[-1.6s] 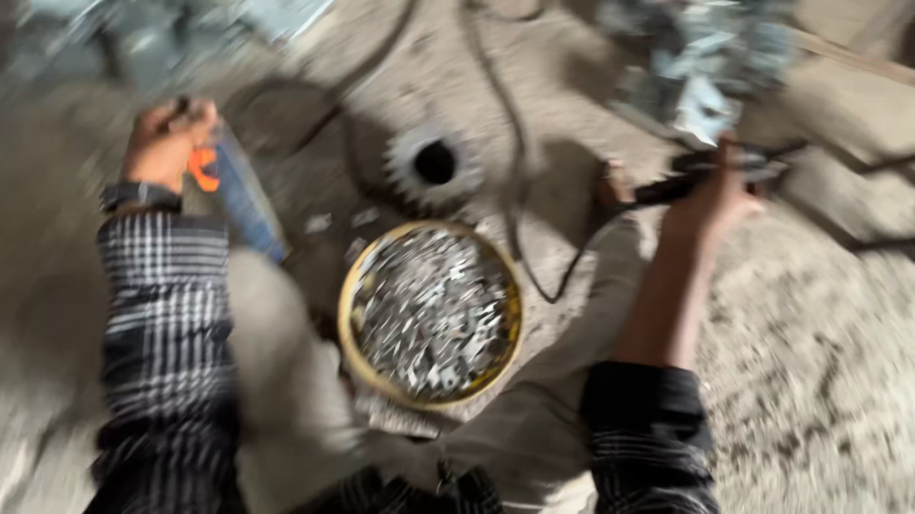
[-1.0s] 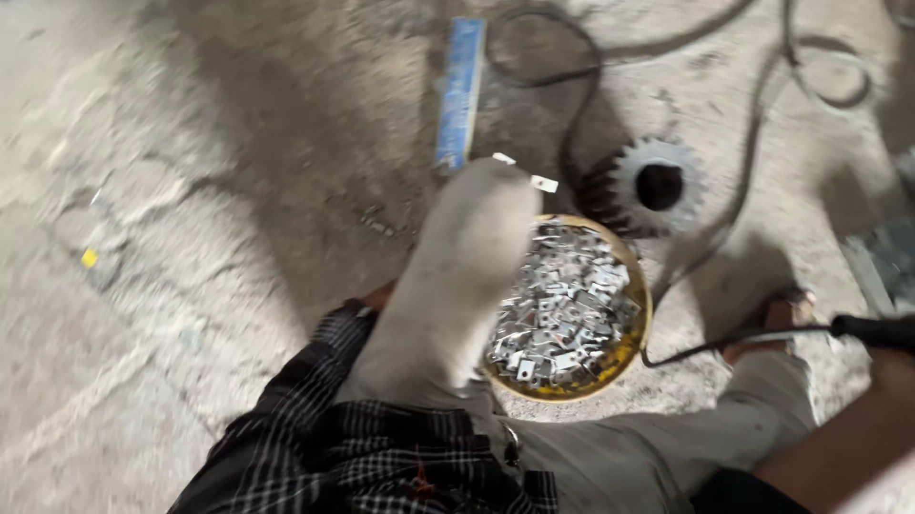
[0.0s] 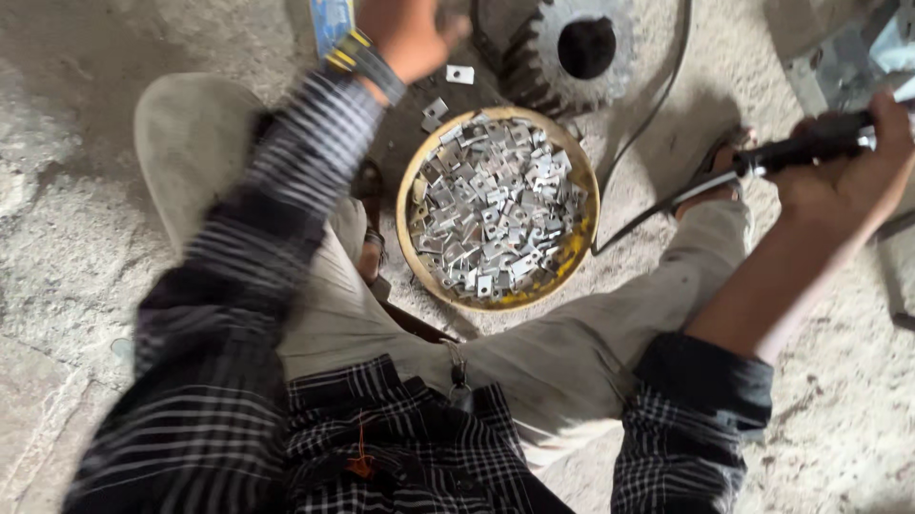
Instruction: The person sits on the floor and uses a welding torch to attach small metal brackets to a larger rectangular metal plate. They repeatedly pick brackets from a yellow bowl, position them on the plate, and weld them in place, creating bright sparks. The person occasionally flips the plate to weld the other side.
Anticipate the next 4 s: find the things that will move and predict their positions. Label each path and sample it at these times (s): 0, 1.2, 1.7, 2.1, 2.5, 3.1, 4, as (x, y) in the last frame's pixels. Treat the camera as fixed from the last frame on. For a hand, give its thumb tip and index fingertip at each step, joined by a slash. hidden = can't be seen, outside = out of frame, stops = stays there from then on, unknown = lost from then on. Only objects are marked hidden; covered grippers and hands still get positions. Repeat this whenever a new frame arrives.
black welding electrode holder: (818, 144) (816, 138) (682, 129) (734, 137) (727, 138) (719, 111) (733, 148)
orange-handled pliers: hidden (476, 160) (468, 134) (423, 216) (431, 187) (422, 100) hidden
left hand: (438, 13)/(424, 2) (499, 220)/(527, 194) (488, 212)/(510, 186) (494, 197)/(444, 169) (509, 189)/(472, 145) (516, 133)/(506, 90) (311, 264)/(302, 254)
right hand: (889, 100)/(869, 116) (882, 98)/(862, 108) (666, 107)/(695, 97) (742, 97)/(762, 92) (747, 96)/(759, 89) (729, 76)/(751, 84) (756, 113)/(745, 119)

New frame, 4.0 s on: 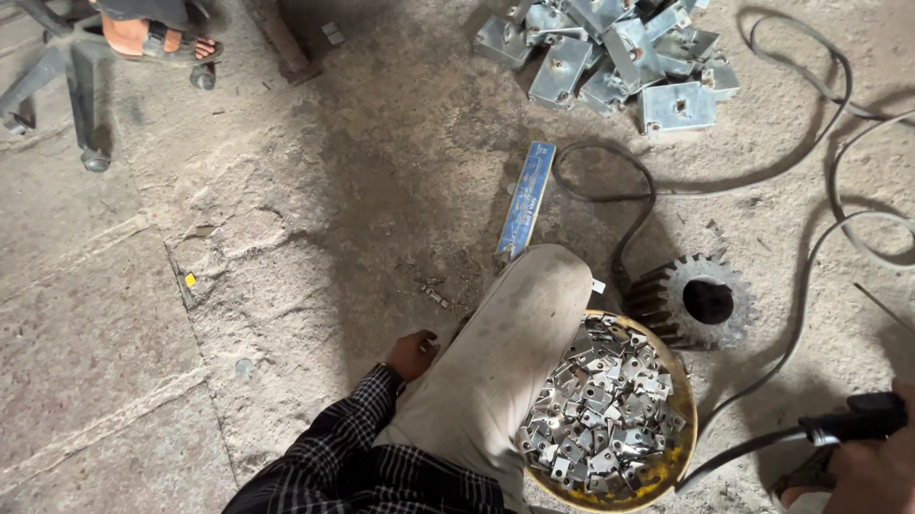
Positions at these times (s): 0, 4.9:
left hand: (438, 345)/(433, 335) (676, 317)/(657, 307)

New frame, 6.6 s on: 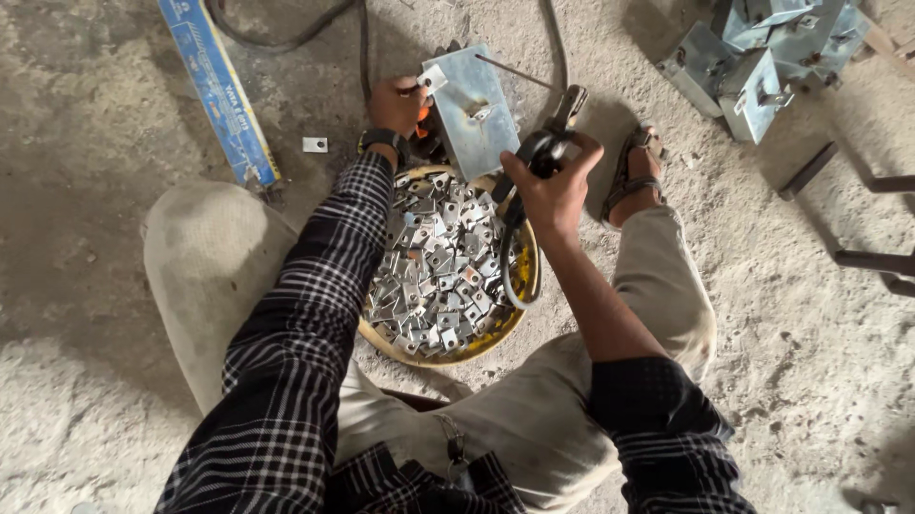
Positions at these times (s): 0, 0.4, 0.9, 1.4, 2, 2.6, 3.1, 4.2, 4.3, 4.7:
black welding electrode holder: (542, 151) (522, 153) (518, 157) (512, 157) (508, 156) (506, 150) (505, 143) (516, 157) stops
left hand: (424, 86)/(424, 86) (438, 88)/(427, 88) (430, 87)/(426, 93) (432, 89)/(427, 96) (431, 90)/(425, 97) (414, 99)/(401, 96) (423, 88)/(415, 91) (464, 184)/(463, 180) (467, 205)/(479, 175) (488, 194)/(476, 191)
right hand: (509, 159)/(572, 139) (486, 164)/(551, 135) (480, 170)/(543, 139) (476, 170)/(539, 139) (472, 169)/(525, 137) (471, 166)/(516, 131) (467, 163)/(514, 128) (474, 170)/(537, 140) (478, 172)/(539, 141) (472, 180)/(533, 145)

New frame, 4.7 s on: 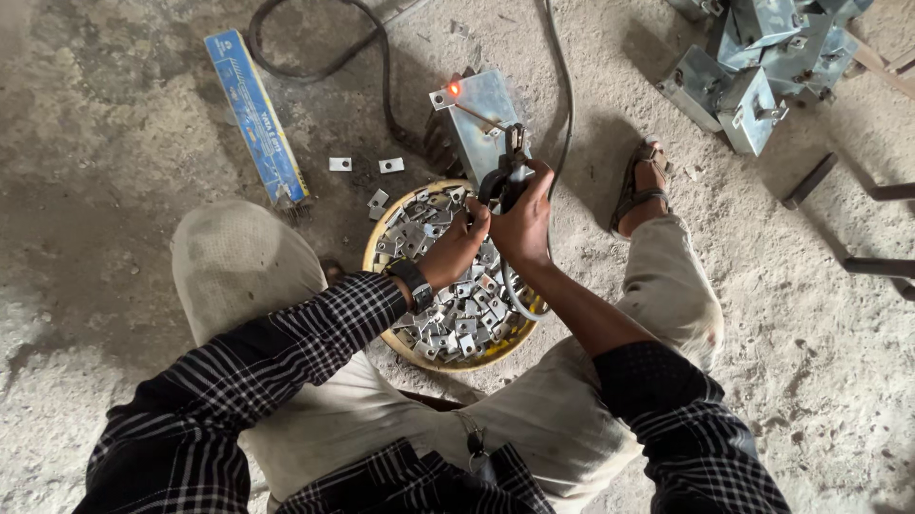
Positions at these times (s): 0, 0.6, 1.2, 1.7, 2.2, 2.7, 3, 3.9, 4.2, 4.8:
black welding electrode holder: (506, 178) (501, 178) (510, 174) (509, 168) (587, 145) (546, 154) (511, 163) (492, 158) (501, 150) (495, 151)
orange-handled pliers: hidden hidden hidden hidden (499, 215) (350, 155) (340, 131) hidden hidden hidden
rectangular galvanized metal plate: (486, 124) (486, 124) (486, 124) (486, 124) (473, 134) (419, 120) (410, 109) (411, 103) stops
small metal bracket with hole: (442, 99) (442, 99) (442, 99) (442, 99) (424, 106) (448, 86) (454, 88) hidden hidden (452, 79)
left hand: (486, 209)/(476, 210) (487, 215)/(472, 205) (469, 181)/(446, 151) outside/(320, 0) (480, 169)/(492, 187) (375, 76)/(379, 103) (373, 53)/(358, 69) (377, 61)/(365, 61) (366, 62)/(353, 74) (377, 50)/(367, 59)
right hand: (471, 197)/(526, 163) (466, 196)/(513, 163) (473, 188)/(520, 160) (471, 188)/(526, 154) (547, 145)/(631, 134) (497, 168)/(564, 144) (470, 177)/(528, 144) (456, 180)/(501, 140) (467, 173)/(511, 135) (456, 174)/(514, 139)

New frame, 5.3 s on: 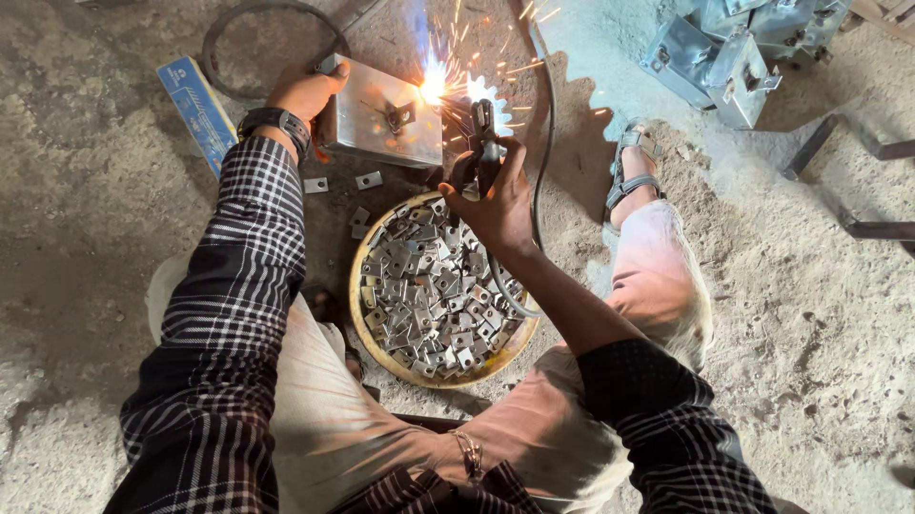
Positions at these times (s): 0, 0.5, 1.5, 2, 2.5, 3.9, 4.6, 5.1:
black welding electrode holder: (480, 157) (611, 117) (676, 80) (598, 138) hidden (557, 140) (550, 137) (492, 150)
orange-handled pliers: hidden hidden hidden (429, 216) (396, 218) hidden hidden (407, 149)
rectangular galvanized metal plate: (386, 116) (415, 131) (470, 118) (446, 133) stops
small metal bracket with hole: (432, 89) (487, 122) (549, 121) (514, 144) (514, 159) (514, 159) (514, 159) hidden
small metal bracket with hole: hidden hidden hidden hidden hidden (359, 203) (387, 186) (409, 94)
left hand: (346, 70)/(338, 81) (421, 98)/(390, 76) (429, 89)/(404, 86) (429, 159)/(432, 179) (440, 235)/(434, 210) (370, 203)/(353, 193) (388, 192)/(384, 187) (403, 101)/(400, 104)
right hand: (449, 180)/(493, 141) (571, 109)/(663, 103) (637, 74)/(730, 70) (627, 96)/(703, 89) unknown

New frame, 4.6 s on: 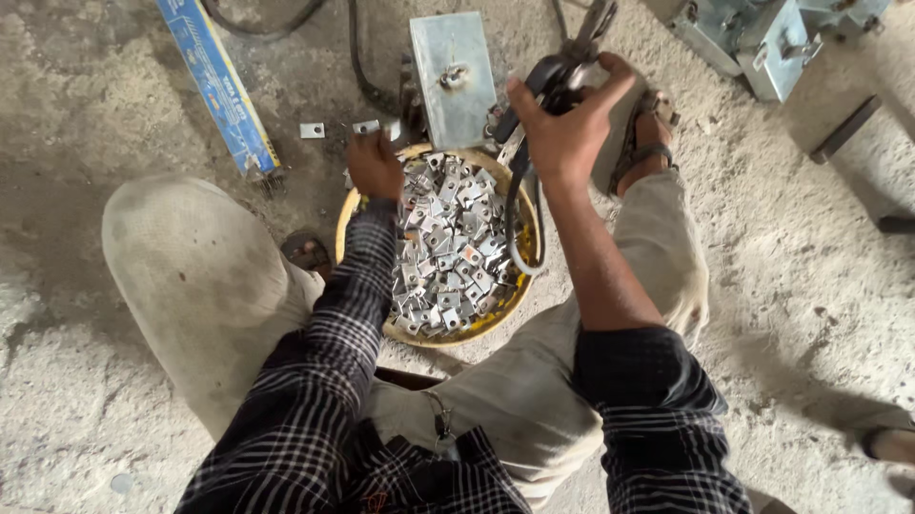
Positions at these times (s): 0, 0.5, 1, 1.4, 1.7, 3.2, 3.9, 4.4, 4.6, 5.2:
black welding electrode holder: (555, 83) (493, 94) (478, 92) (475, 94) (470, 95) (522, 52) (571, 52) (556, 74) (526, 84) (469, 91)
orange-handled pliers: hidden (415, 92) hidden hidden hidden hidden (424, 164) (380, 129) (360, 113) (286, 53)
rectangular galvanized metal plate: (455, 79) (455, 79) (455, 79) (455, 79) (455, 79) (455, 79) (443, 63) (409, 54) (385, 76) (364, 50)
small metal bracket with hole: (499, 120) hidden hidden hidden hidden hidden (493, 113) (349, 152) (320, 167) (290, 83)
small metal bracket with hole: (390, 130) (419, 31) (414, 30) (417, 28) (418, 29) (416, 27) (398, 15) (469, 27) (445, 35) (415, 12)
left hand: (392, 137)/(388, 131) (413, 39)/(409, 42) (411, 40)/(408, 47) (411, 39)/(410, 46) (411, 41)/(408, 46) (413, 32)/(408, 42) (428, 106)/(423, 120) (396, 39)/(367, 20) (363, 22)/(325, 40) outside/(305, 2)
right hand: (520, 79)/(602, 58) (456, 106)/(520, 67) (439, 107)/(504, 69) (438, 110)/(496, 72) (437, 113)/(490, 72) (476, 74)/(548, 32) (521, 49)/(609, 37) (511, 71)/(597, 53) (483, 93)/(557, 65) (439, 117)/(487, 68)

